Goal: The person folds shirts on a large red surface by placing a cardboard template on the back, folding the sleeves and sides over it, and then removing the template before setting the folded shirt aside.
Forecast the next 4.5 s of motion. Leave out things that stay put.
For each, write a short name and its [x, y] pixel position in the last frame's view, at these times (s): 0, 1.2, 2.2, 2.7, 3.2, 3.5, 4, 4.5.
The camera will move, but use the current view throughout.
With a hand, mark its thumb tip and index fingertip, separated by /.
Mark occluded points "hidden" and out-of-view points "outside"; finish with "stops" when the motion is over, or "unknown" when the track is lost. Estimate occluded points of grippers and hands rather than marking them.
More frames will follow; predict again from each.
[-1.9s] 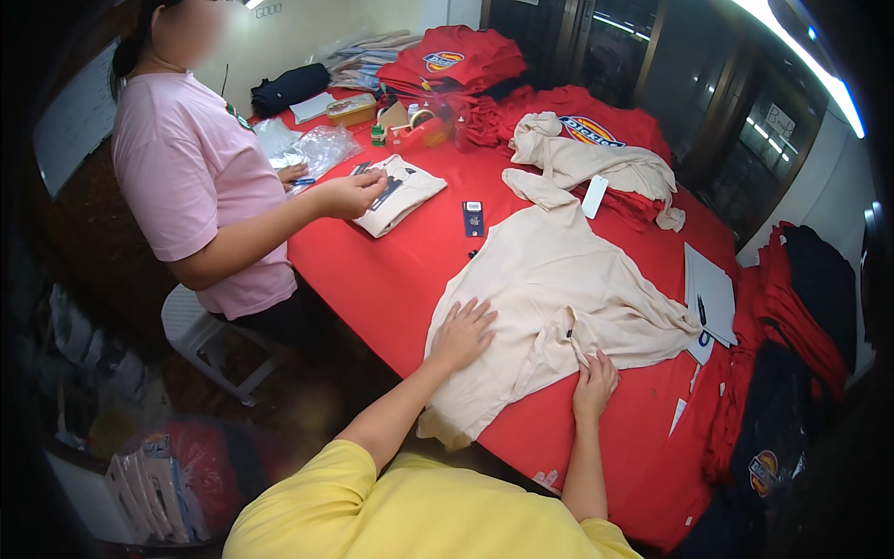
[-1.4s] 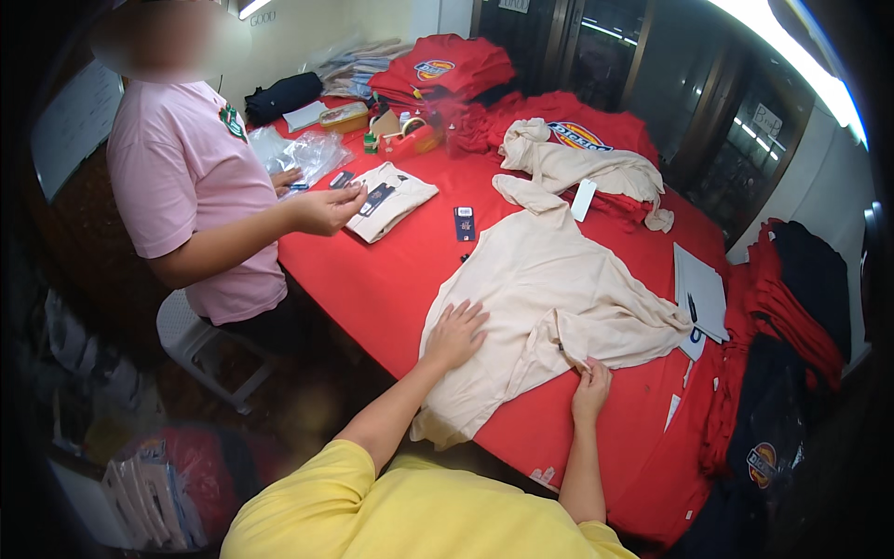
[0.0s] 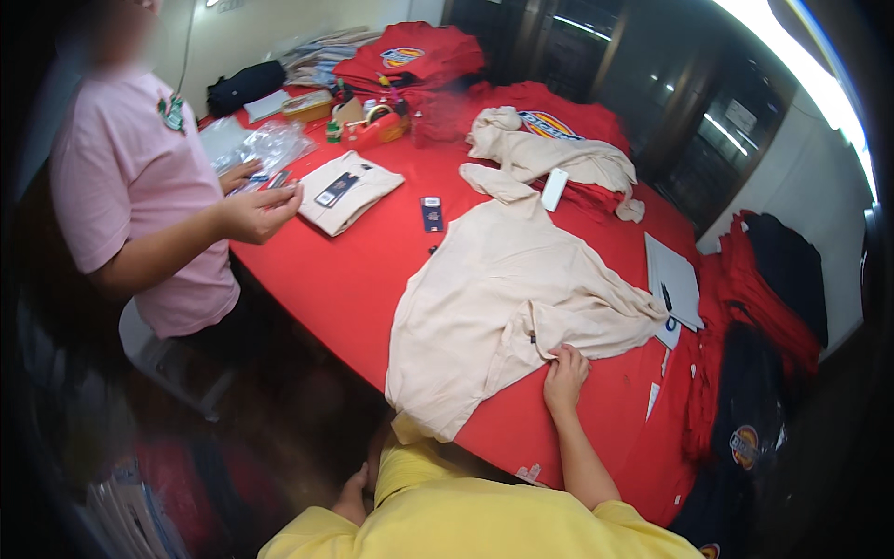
cream long-sleeved shirt: [503, 296] [515, 312] [515, 350] [510, 339] [498, 328] [488, 323] [497, 317] [497, 326]
left hand: [368, 457]/[374, 463] [371, 457]/[359, 451] [359, 347]/[365, 338] [460, 253]/[455, 231] [426, 242]/[428, 232] [397, 241]/[399, 230] [416, 244]/[416, 237] [392, 218]/[391, 224]
right hand: [554, 364]/[553, 355] [623, 417]/[615, 410] [584, 451]/[610, 436] [629, 313]/[640, 306] [633, 296]/[643, 287] [566, 315]/[578, 299] [561, 315]/[574, 298] [557, 313]/[571, 296]

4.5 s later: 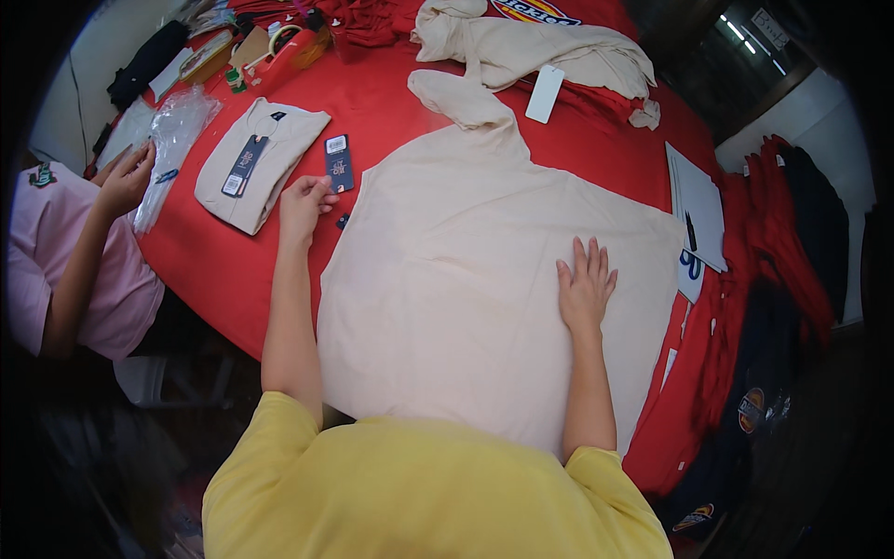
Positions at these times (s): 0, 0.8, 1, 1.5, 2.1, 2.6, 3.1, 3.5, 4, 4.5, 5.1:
cream long-sleeved shirt: [489, 286] [497, 291] [500, 288] [493, 292] [493, 292] [493, 292] [493, 292] [493, 292] [521, 305] [464, 283] [498, 314]
cardboard template sheet: [697, 205] [697, 205] [697, 205] [697, 205] [690, 203] [621, 169] [431, 249] [433, 253] [432, 239] hidden hidden
black thread snips: [690, 231] [690, 231] [690, 231] [687, 225] [648, 185] stops
left hand: [327, 177]/[329, 183] [439, 186]/[438, 162] [448, 175]/[434, 143] [445, 185]/[443, 154] [447, 187]/[445, 158] [333, 283]/[325, 259] [330, 280]/[319, 249] [425, 274]/[422, 243] [433, 263]/[415, 230] [433, 247]/[424, 214] [384, 267]/[393, 218]
right hand: [563, 266]/[581, 242] [602, 219]/[621, 208] [622, 226]/[642, 221] [685, 240]/[691, 236] [676, 229]/[683, 228] [683, 243]/[681, 222] [508, 207]/[501, 200] [503, 201]/[495, 193] [499, 151]/[496, 127] [471, 149]/[459, 139] [427, 283]/[410, 280]

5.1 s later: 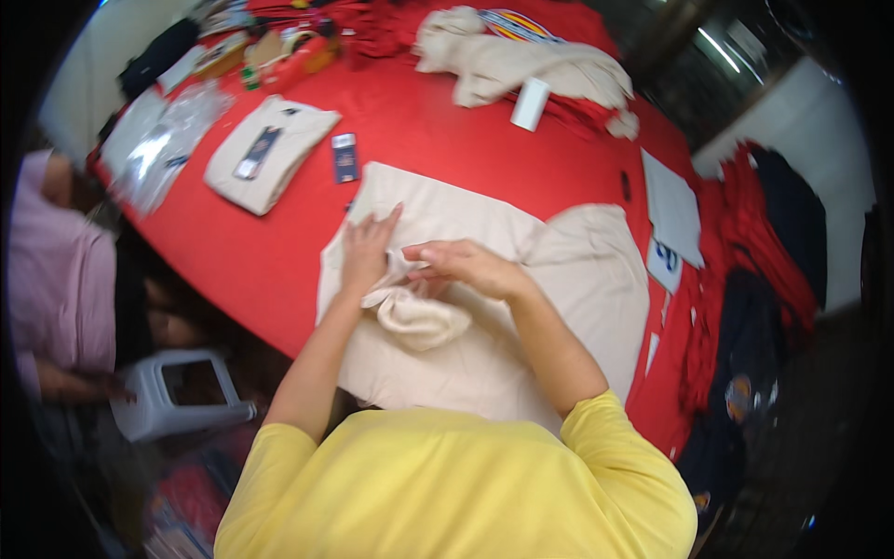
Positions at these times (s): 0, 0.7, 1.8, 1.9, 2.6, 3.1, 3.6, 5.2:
cream long-sleeved shirt: [489, 307] [501, 318] [499, 305] [493, 305] [493, 305] [495, 300] [486, 292] [490, 275]
left hand: [384, 253]/[396, 206] [399, 252]/[411, 242] [395, 260]/[412, 250] [390, 263]/[403, 250] [402, 267]/[401, 230] [405, 261]/[404, 226] [378, 200]/[394, 234] [397, 210]/[398, 186]
right hand: [427, 253]/[410, 256] [654, 347]/[656, 340] [432, 395]/[429, 376] [446, 383]/[441, 366] [421, 353]/[422, 337] [555, 258]/[564, 240] [386, 364]/[385, 357] [632, 284]/[637, 267]

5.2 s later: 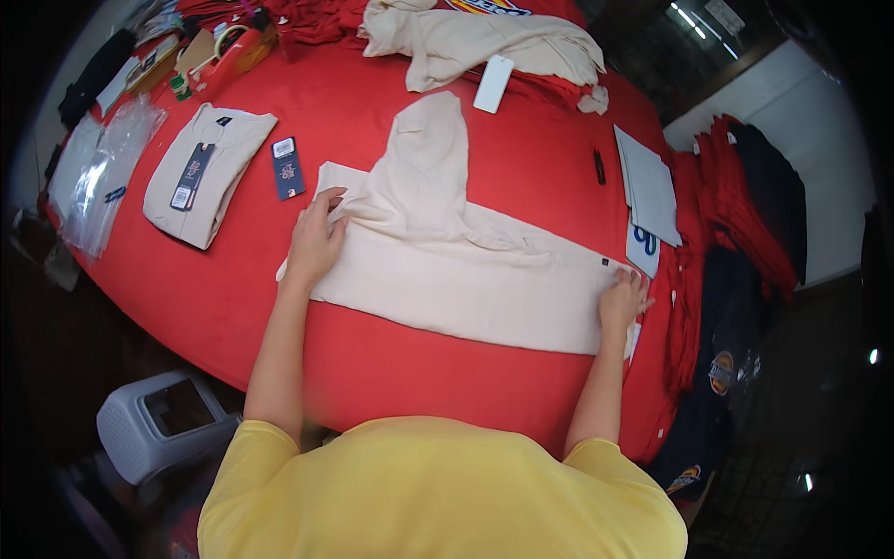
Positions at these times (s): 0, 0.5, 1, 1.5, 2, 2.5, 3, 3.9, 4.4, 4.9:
cream long-sleeved shirt: [454, 266] [438, 258] [468, 270] [474, 269] [455, 244] [440, 257] [444, 263] [418, 253] [395, 244] [414, 267]
left hand: [347, 222]/[344, 194] [342, 222]/[348, 190] [339, 215]/[353, 204] [342, 212]/[352, 207] [510, 307]/[514, 267] [485, 282]/[493, 247] [488, 286]/[497, 259] [432, 215]/[421, 200] [332, 224]/[316, 220] [340, 250]/[331, 235]
right hand: [607, 268]/[611, 249] [476, 115]/[471, 100] [516, 325]/[506, 317] [619, 333]/[627, 322] [627, 321]/[630, 318] [510, 304]/[510, 297] [527, 325]/[532, 300] [570, 283]/[562, 274] [458, 274]/[473, 244] [482, 298]/[488, 292]

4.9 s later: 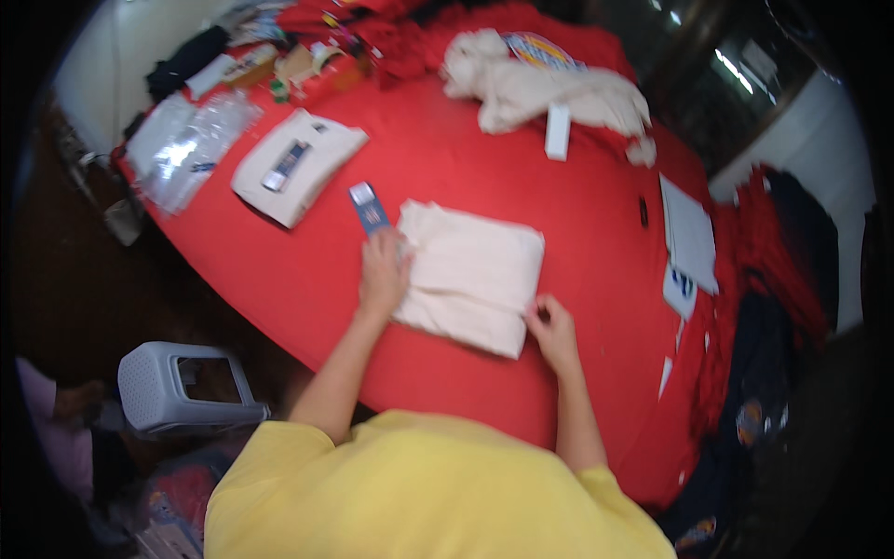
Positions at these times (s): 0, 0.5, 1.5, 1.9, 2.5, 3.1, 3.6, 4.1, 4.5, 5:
cream long-sleeved shirt: [468, 277] [473, 277] [521, 281] [515, 279] [517, 271] [517, 273] [516, 274] [523, 288] [509, 321] [495, 319]
left hand: [406, 254]/[401, 238] [415, 285]/[416, 265] [503, 347]/[504, 314] [497, 349]/[496, 318] [466, 296]/[453, 278] [468, 302]/[445, 309] [461, 299]/[440, 290] [454, 276]/[457, 261] [480, 218]/[481, 216] [477, 232]/[481, 228]
right hand: [524, 313]/[531, 309] [538, 299]/[542, 279] [483, 245]/[503, 212] [508, 227]/[546, 204] [567, 333]/[566, 325] [555, 326]/[558, 342] [546, 328]/[566, 332] [589, 321]/[581, 314] [608, 279]/[606, 281] [568, 278]/[570, 271]

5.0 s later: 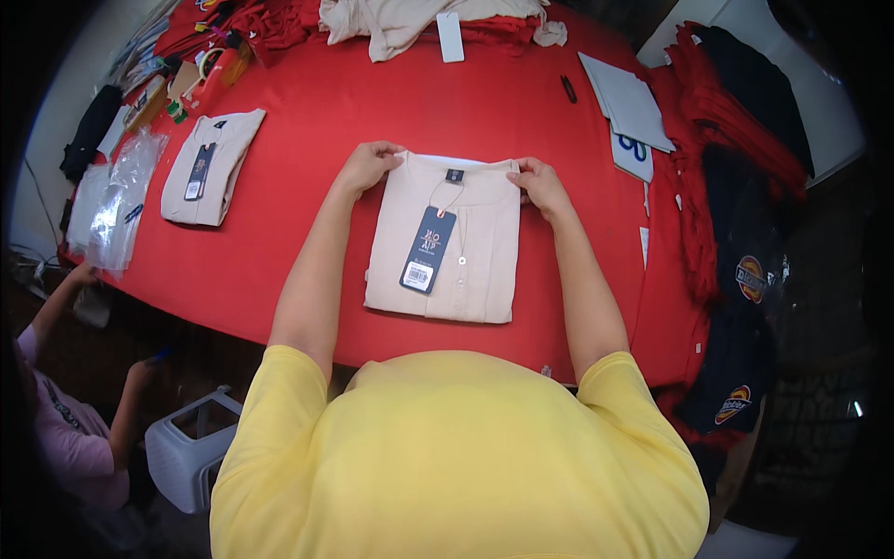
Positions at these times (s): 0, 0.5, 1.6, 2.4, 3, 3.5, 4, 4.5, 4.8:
cream long-sleeved shirt: [447, 238] [448, 235] [447, 236] [449, 238] [396, 211] [190, 160] [238, 191] [211, 157] [211, 157]
cream long-sleeved shirt: [426, 13] [426, 13] [426, 13] [426, 13] [426, 13] [426, 13] [426, 4] [444, 57] [556, 206]
left hand: [399, 158]/[403, 154] [407, 160]/[405, 151] [387, 160]/[386, 151] [415, 152]/[408, 155] [329, 132]/[325, 126] [157, 98]/[158, 99] [212, 139]/[208, 134] [377, 175]/[388, 99] [384, 221]/[395, 208]
right hand: [507, 172]/[508, 166] [415, 289]/[410, 250] [517, 157]/[507, 157] [508, 175]/[504, 178] [458, 129]/[449, 130] [226, 93]/[225, 97] [385, 57]/[405, 36] [453, 147]/[435, 129] [834, 362]/[824, 364]

